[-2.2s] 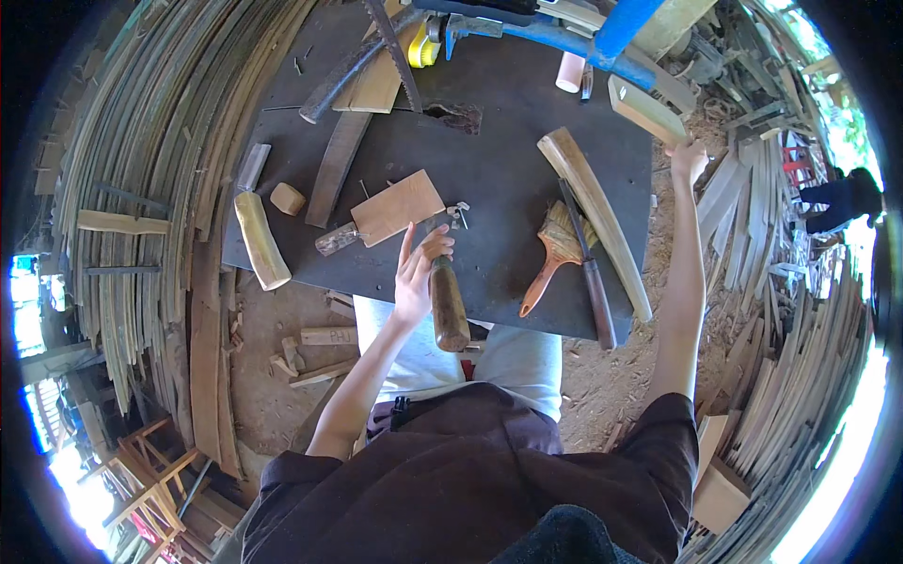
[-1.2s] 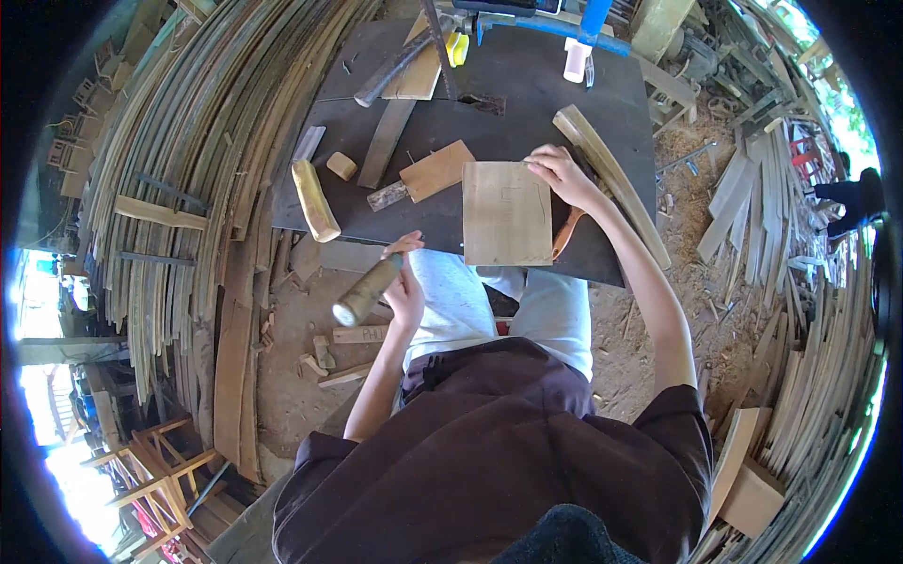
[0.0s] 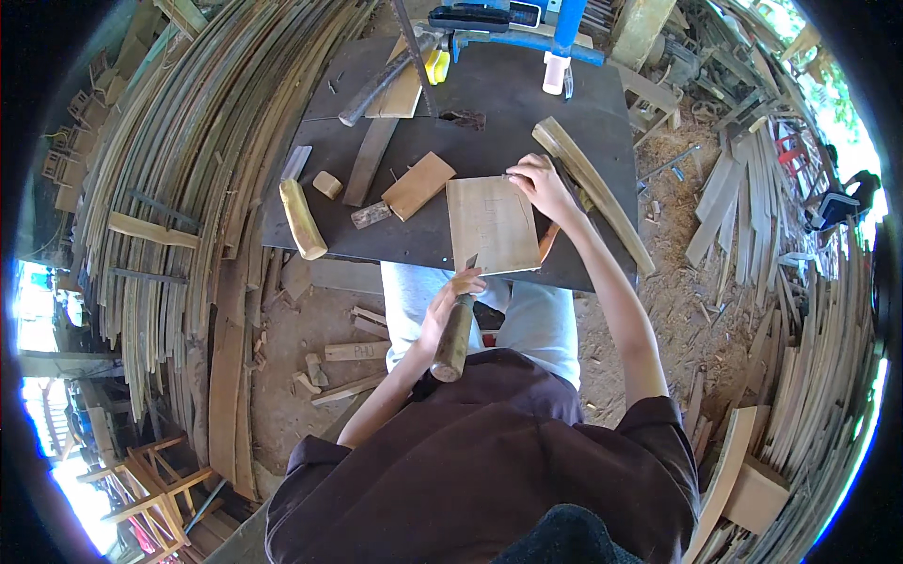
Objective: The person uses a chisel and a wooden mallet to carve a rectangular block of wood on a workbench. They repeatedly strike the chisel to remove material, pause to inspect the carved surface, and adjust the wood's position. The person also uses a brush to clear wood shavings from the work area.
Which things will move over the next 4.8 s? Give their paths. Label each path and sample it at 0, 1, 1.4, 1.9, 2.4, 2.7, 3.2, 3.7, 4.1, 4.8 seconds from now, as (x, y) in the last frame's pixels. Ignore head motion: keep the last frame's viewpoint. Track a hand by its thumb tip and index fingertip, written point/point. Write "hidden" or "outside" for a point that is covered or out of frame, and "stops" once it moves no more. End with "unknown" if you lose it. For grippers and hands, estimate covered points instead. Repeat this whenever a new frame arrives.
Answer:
wooden-handled chisel: (457, 324) (501, 297) (496, 300) (500, 302) (497, 321) (489, 317) (484, 323) (478, 318) (473, 314) (497, 315)
left hand: (452, 290)/(479, 290) (492, 292)/(514, 269) (516, 325)/(519, 304) (466, 204)/(464, 182) (461, 201)/(458, 183) (441, 263)/(426, 230) (473, 280)/(486, 282) (479, 285)/(489, 282) (477, 283)/(488, 281) (479, 282)/(478, 286)
right hand: (513, 179)/(510, 172) (475, 363)/(484, 348) (484, 349)/(490, 355) (489, 347)/(493, 355) (501, 374)/(506, 378) (493, 361)/(498, 371) (487, 382)/(495, 382) (480, 380)/(493, 381) (472, 378)/(487, 376) (498, 359)/(500, 344)

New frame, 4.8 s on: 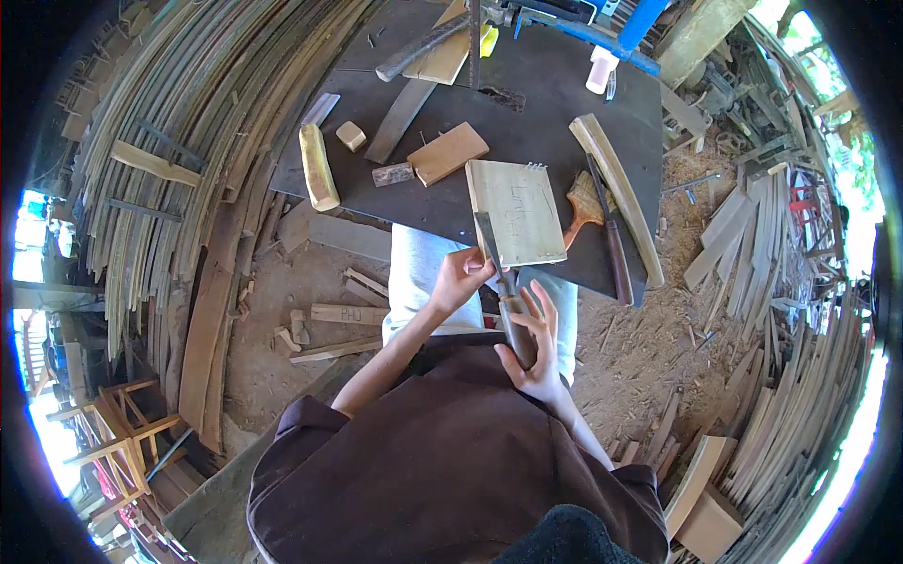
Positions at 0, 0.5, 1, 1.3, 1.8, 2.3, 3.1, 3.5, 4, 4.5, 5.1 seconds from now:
wooden-handled chisel: (511, 299) (586, 304) (662, 275) (651, 234) (617, 216) (625, 216) (627, 210) (640, 208) (637, 222) (642, 228) (638, 230)
square pale wooden board: (516, 213) (493, 194) (512, 183) (517, 195) stops
left hand: (493, 263)/(490, 267) (467, 190)/(448, 203) (550, 184)/(545, 158) (569, 187)/(545, 183) (568, 187)/(544, 192) (566, 189)/(544, 193) (562, 188)/(540, 195) stops
right hand: (504, 344)/(510, 329) (596, 374)/(600, 353) (630, 263)/(654, 265) (648, 194)/(654, 210) (612, 176)/(616, 190) (624, 173)/(628, 191) (603, 172)/(621, 186) (644, 159)/(653, 176) (653, 177)/(655, 195) (657, 185)/(657, 196) (655, 184)/(654, 202)

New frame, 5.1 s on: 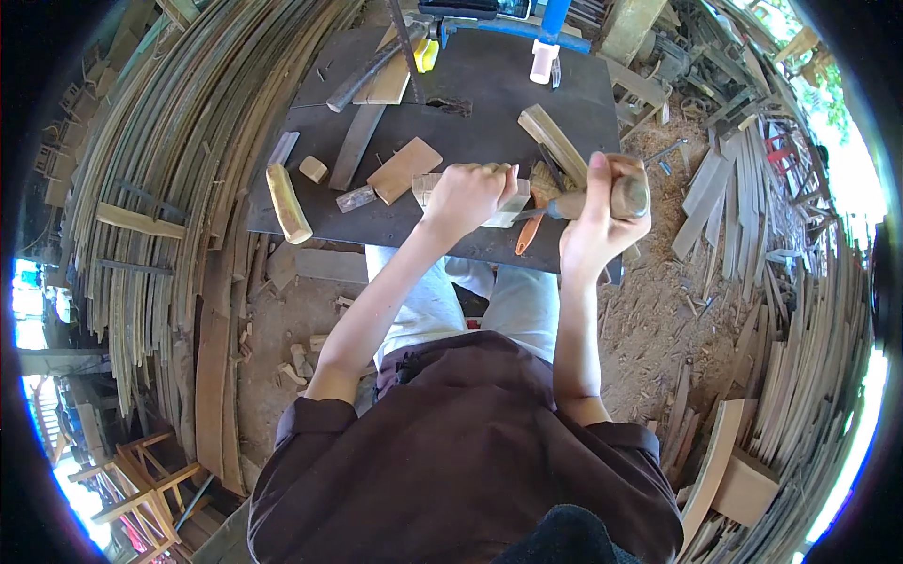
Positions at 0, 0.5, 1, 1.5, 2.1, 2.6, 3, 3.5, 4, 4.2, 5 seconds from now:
wooden-handled chisel: (583, 204) (561, 198) (574, 199) (564, 193) (568, 198) (568, 200) (560, 193) (559, 200) (559, 197) (568, 204) (559, 210)
right hand: (591, 156)/(593, 174) (549, 159)/(562, 172) (567, 156)/(581, 169) (549, 157)/(563, 169) (557, 160)/(568, 172) (559, 163)/(570, 175) (550, 161)/(561, 171) (557, 165)/(560, 175) (561, 160)/(567, 175) (565, 166)/(571, 180) (551, 178)/(561, 188)

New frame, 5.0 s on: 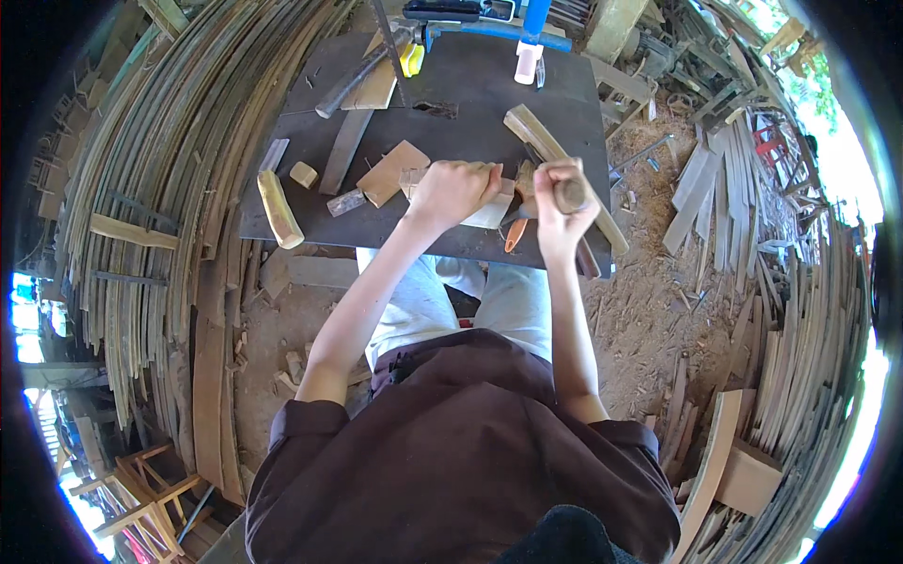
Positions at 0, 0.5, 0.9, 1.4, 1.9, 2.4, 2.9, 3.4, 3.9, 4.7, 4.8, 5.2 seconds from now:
wooden-handled chisel: (545, 203) (557, 208) (539, 197) (564, 202) (545, 195) (544, 203) (543, 211) (560, 213) (583, 213) (563, 200) (568, 209) (568, 216)
right hand: (535, 173)/(545, 182) (555, 173)/(563, 183) (533, 163)/(539, 172) (563, 163)/(565, 173) (544, 168)/(549, 177) (543, 169)/(546, 182) (545, 176)/(547, 189) (560, 176)/(571, 188) (594, 178)/(597, 190) (570, 161)/(571, 171) (576, 167)/(578, 177) (582, 177)/(584, 190)

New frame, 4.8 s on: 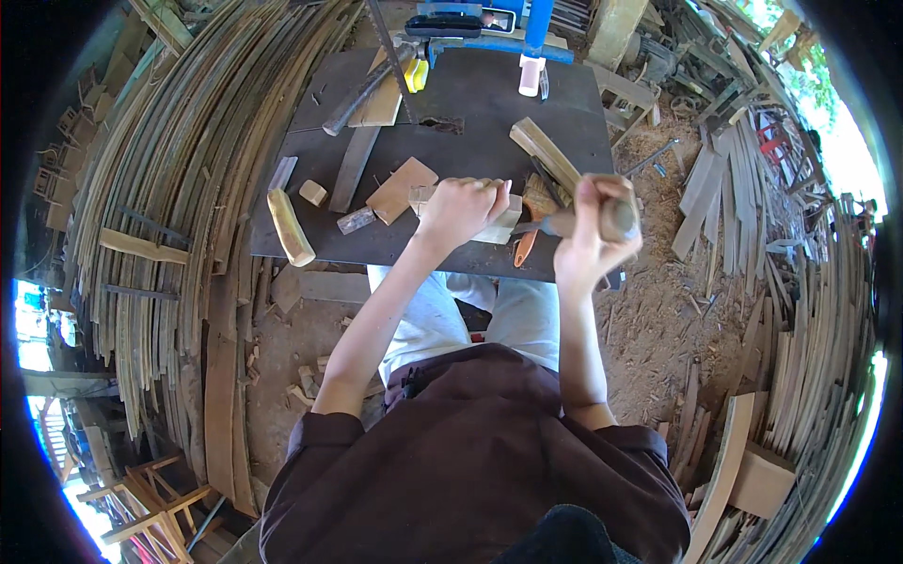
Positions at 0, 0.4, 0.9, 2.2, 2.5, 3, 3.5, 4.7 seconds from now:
wooden-handled chisel: (576, 224) (575, 231) (591, 242) (559, 230) (567, 236) (561, 231) (569, 235) (550, 229)
right hand: (583, 182)/(584, 191) (589, 192)/(591, 204) (612, 207)/(614, 216) (566, 196)/(566, 206) (578, 199)/(576, 212) (570, 197)/(572, 210) (573, 202)/(580, 215) (546, 200)/(552, 210)

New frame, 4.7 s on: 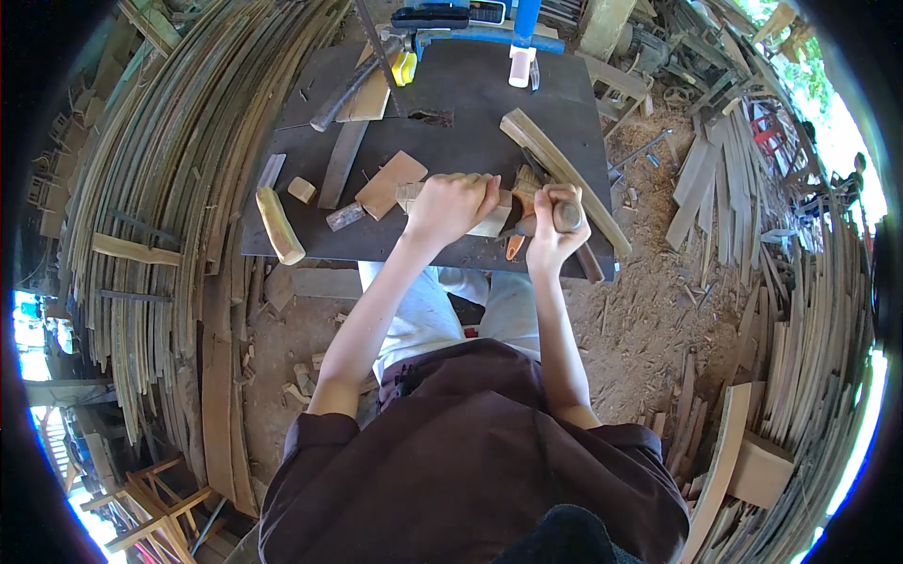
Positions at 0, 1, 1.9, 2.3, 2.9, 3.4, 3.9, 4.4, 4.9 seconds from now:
wooden-handled chisel: (542, 223) (542, 223) (567, 225) (566, 193) (556, 213) (555, 213) (548, 216) (561, 219) (559, 216)
right hand: (537, 193)/(544, 203) (544, 193)/(548, 206) (586, 187)/(583, 206) (564, 144)/(566, 170) (562, 179)/(560, 194) (565, 179)/(562, 191) (566, 182)/(562, 197) (580, 184)/(574, 200) (572, 180)/(568, 197)

